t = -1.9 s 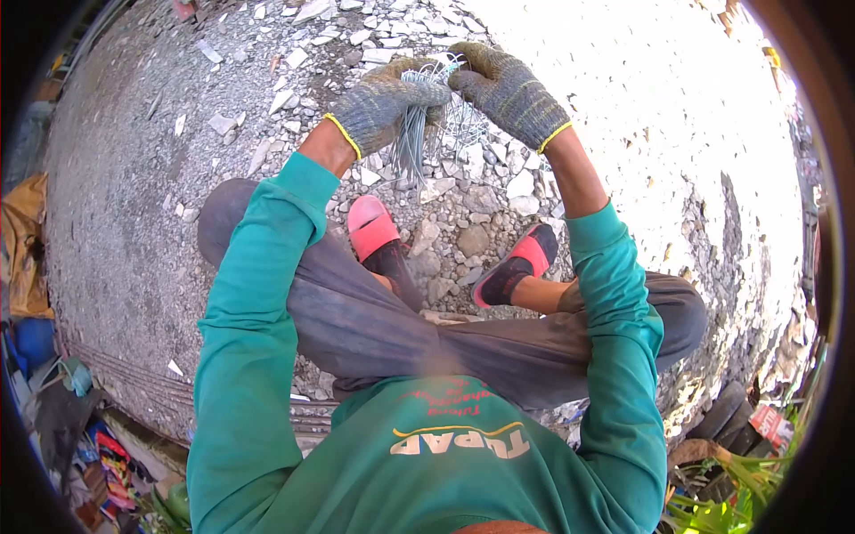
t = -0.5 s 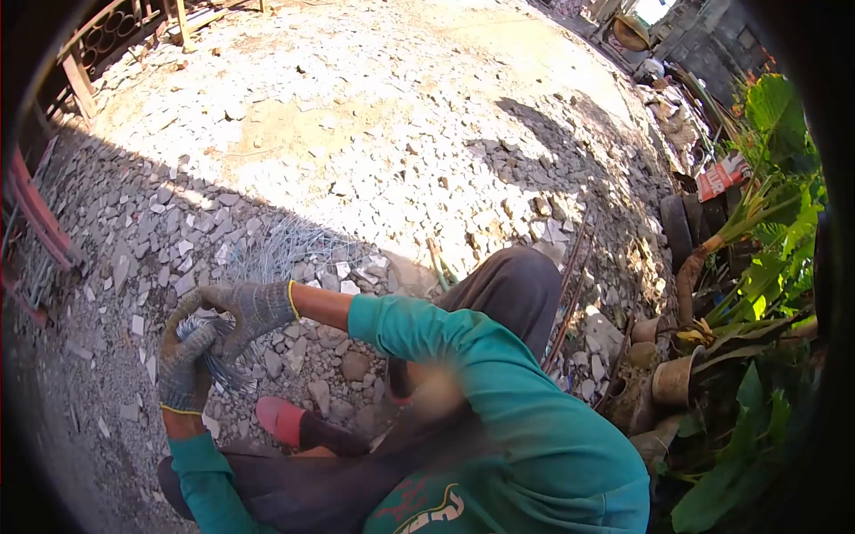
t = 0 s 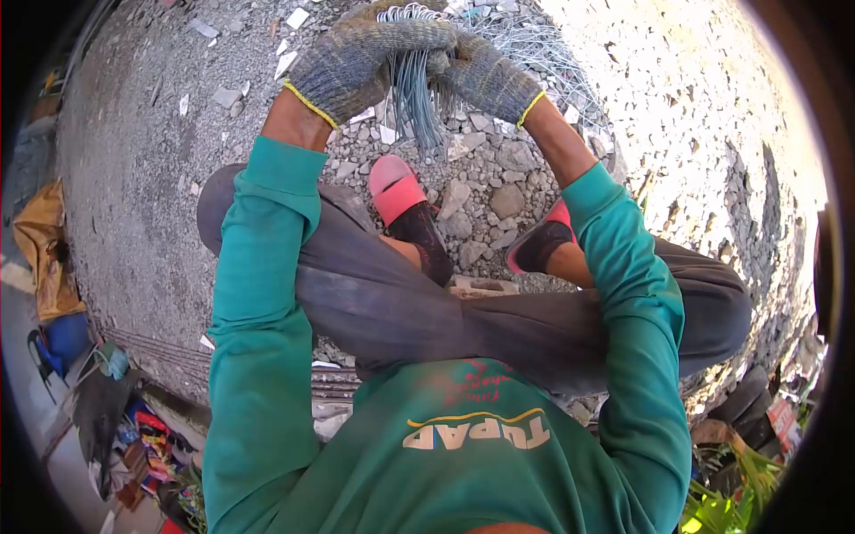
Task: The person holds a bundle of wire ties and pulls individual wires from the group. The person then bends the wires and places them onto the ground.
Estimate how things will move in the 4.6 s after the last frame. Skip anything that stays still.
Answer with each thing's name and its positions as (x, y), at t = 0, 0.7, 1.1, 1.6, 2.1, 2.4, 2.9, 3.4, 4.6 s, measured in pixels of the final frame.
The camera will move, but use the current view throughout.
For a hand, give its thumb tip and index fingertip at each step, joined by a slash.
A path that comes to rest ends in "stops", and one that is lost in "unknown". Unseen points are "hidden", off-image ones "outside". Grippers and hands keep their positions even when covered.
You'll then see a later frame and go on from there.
bundle of bent silver wire ties: (414, 73) (359, 58) (351, 57) (403, 87) (420, 80) (374, 59) (372, 60) (373, 58) (416, 63)
left hand: (430, 32)/(444, 11) outside (347, 1)/(352, 4) (404, 31)/(413, 22) (426, 37)/(436, 22) (384, 21)/outside (376, 21)/(369, 4) (379, 4)/outside (424, 24)/(418, 4)
right hand: (425, 62)/(415, 50) (441, 144)/(446, 140) (443, 109)/(442, 105) (435, 44)/(425, 31) (451, 24)/(443, 14) (486, 84)/(483, 75) (465, 107)/(461, 103) (476, 51)/(473, 41) (511, 71)/(518, 71)

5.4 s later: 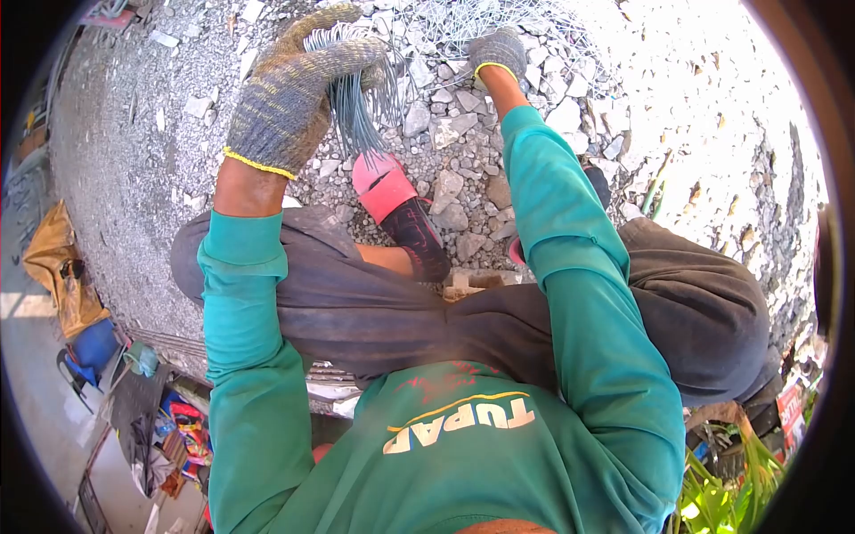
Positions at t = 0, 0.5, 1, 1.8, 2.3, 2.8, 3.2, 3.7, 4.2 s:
bundle of bent silver wire ties: (357, 93) (343, 90) (308, 81) (387, 121) (395, 136) (413, 147) (391, 135) (329, 81) (327, 98)
few loose silver wire ties: hidden (481, 43) (450, 29) (434, 60) (449, 85) (467, 53) (480, 31) (469, 32) (495, 8)
left hand: (357, 48)/(360, 21) (340, 36)/(334, 5) (281, 14)/outside (369, 46)/(398, 36) (415, 114)/(437, 40) (453, 135)/(457, 57) (411, 117)/(426, 33) (298, 38)/outside (329, 75)/outside
right hand: (478, 39)/(496, 43) (493, 22)/(486, 29) (485, 11)/(493, 19) (413, 61)/(405, 38) (420, 71)/(406, 41) (399, 85)/(440, 42) outside (494, 56)/(483, 38) outside

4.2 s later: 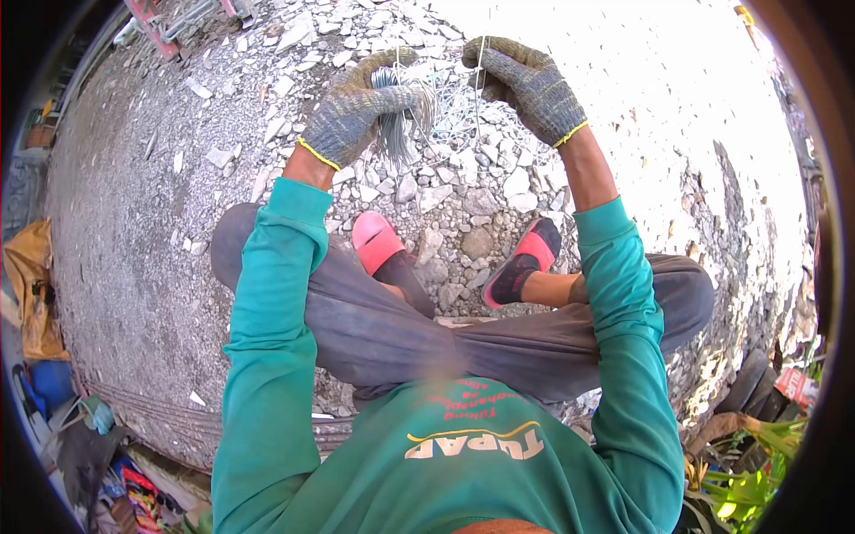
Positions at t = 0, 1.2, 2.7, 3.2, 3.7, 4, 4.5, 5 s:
bundle of bent silver wire ties: (402, 109) (423, 124) (369, 103) (372, 116) (396, 112) (398, 110) (406, 113) (411, 113)
left hand: (413, 93)/(414, 61) (410, 102)/(421, 85) (356, 68)/(349, 56) (361, 83)/(356, 74) (393, 84)/(378, 76) (397, 84)/(380, 77) (407, 86)/(387, 85) (415, 89)/(395, 86)
right hand: (484, 56)/(470, 49) (446, 85)/(443, 74) (454, 250)/(423, 239) (556, 141)/(569, 142) (537, 128)/(559, 134) (539, 125)/(560, 130) (538, 124)/(550, 107) (542, 119)/(543, 115)

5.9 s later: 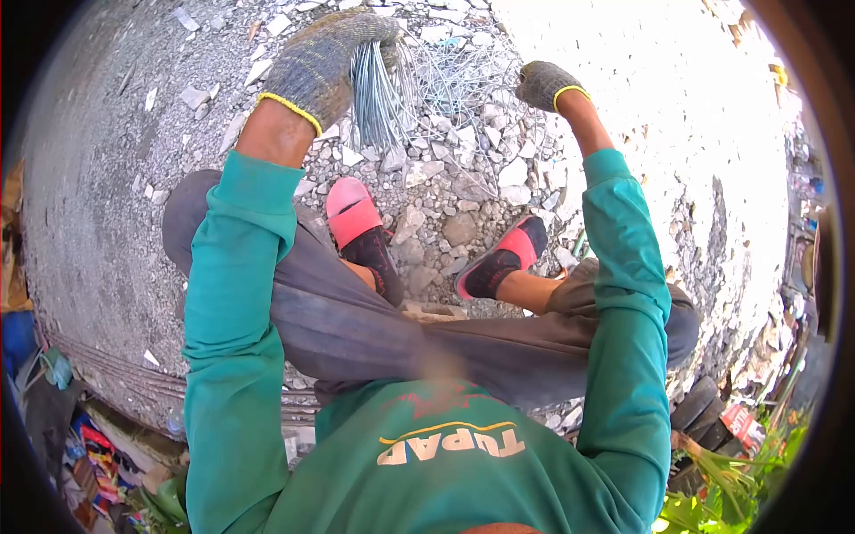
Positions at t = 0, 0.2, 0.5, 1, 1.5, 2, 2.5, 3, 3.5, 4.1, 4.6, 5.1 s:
bundle of bent silver wire ties: (379, 83) (368, 82) (369, 76) (352, 73) (346, 62) (380, 60) (393, 54) (393, 60) (388, 54) (385, 48) (349, 54) (397, 69)
tangled clump of silver wire ties: (494, 83) (486, 88) (498, 89) (506, 75) (513, 74) (518, 83) (548, 91) (540, 93) (531, 91) (511, 96) stops
left hand: (382, 27)/(386, 23) (364, 13)/(363, 22) (354, 1)/(353, 9) outside/(342, 2) (330, 4)/(338, 2) (381, 12)/outside (424, 38)/(416, 5) (420, 46)/(416, 8) (418, 31)/outside (377, 5)/outside outside (397, 16)/(397, 2)
right hand: (522, 89)/(529, 85) (530, 74)/(532, 71) (536, 53)/(539, 50) (518, 27)/(517, 17) (517, 27)/(513, 17) (515, 22)/(498, 5) (523, 32)/(506, 18) (511, 45)/(500, 31) (506, 40)/(490, 29) (505, 60)/(494, 49) (514, 60)/(509, 46) (507, 43)/(494, 27)

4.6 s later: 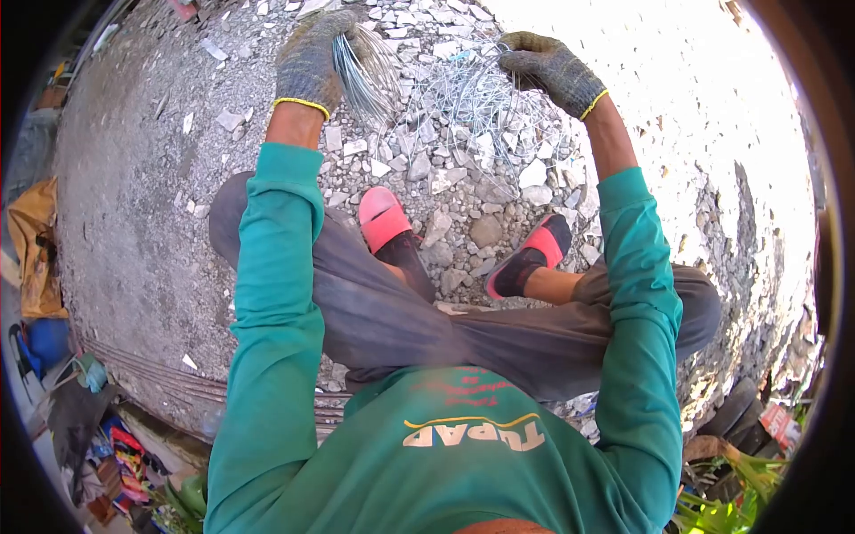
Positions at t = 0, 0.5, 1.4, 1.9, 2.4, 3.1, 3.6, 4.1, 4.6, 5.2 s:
bundle of bent silver wire ties: (361, 72) (402, 81) (356, 51) (375, 72) (431, 84) (419, 77) (402, 76) (447, 118) (439, 117) (423, 105)
tangled clump of silver wire ties: (486, 88) (472, 76) (477, 93) (479, 82) (457, 90) (465, 72) hidden hidden hidden hidden
left hand: (344, 23)/(341, 16) (395, 36)/(394, 24) (331, 13)/(331, 7) (380, 35)/(367, 18) (441, 71)/(447, 40) (419, 49)/(427, 29) (400, 45)/(397, 20) (435, 66)/(448, 52) (439, 69)/(457, 55) (442, 76)/(445, 46)
right hand: (503, 61)/(498, 50) (484, 45)/(474, 34) (486, 74)/(484, 60) (490, 55)/(485, 39) (469, 64)/(457, 44) (476, 65)/(468, 48) (535, 76)/(530, 65) (469, 68)/(464, 56) (472, 67)/(460, 46) (435, 110)/(436, 64)

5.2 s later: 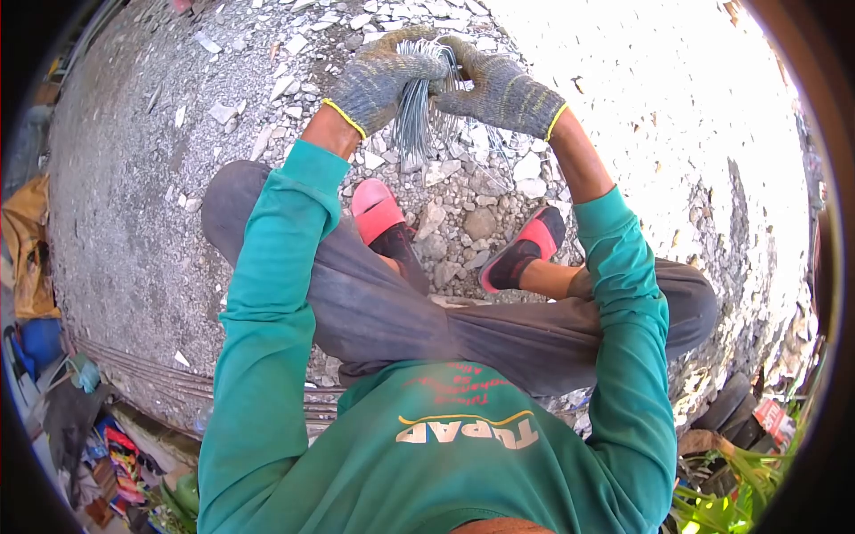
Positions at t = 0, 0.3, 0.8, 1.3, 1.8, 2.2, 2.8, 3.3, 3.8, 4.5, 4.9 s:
bundle of bent silver wire ties: (421, 93) (435, 106) (397, 82) (375, 83) (374, 76) (386, 75) (377, 62) (372, 54) (385, 59) (427, 80) (440, 78)
single bent silver wire tie: hidden hidden hidden hidden (495, 117) (478, 57) (440, 61) (442, 59) (441, 45) (426, 38) hidden
left hand: (441, 65)/(444, 36) (464, 102)/(472, 56) (388, 34)/(384, 11) (368, 44)/(363, 26) (367, 32)/(366, 21) (373, 29)/(372, 23) (380, 31)/(364, 10) (401, 46)/(370, 10) (408, 65)/(393, 15) (441, 94)/(441, 48) (453, 88)/(454, 19)
right hand: (433, 99)/(434, 54) (445, 118)/(434, 70) (473, 84)/(473, 63) (469, 144)/(478, 140) (502, 99)/(506, 97) (517, 40)/(500, 35) (474, 46)/(465, 49) (473, 61)/(474, 56) (464, 67)/(463, 56) (452, 60)/(450, 51) (459, 45)/(450, 36)

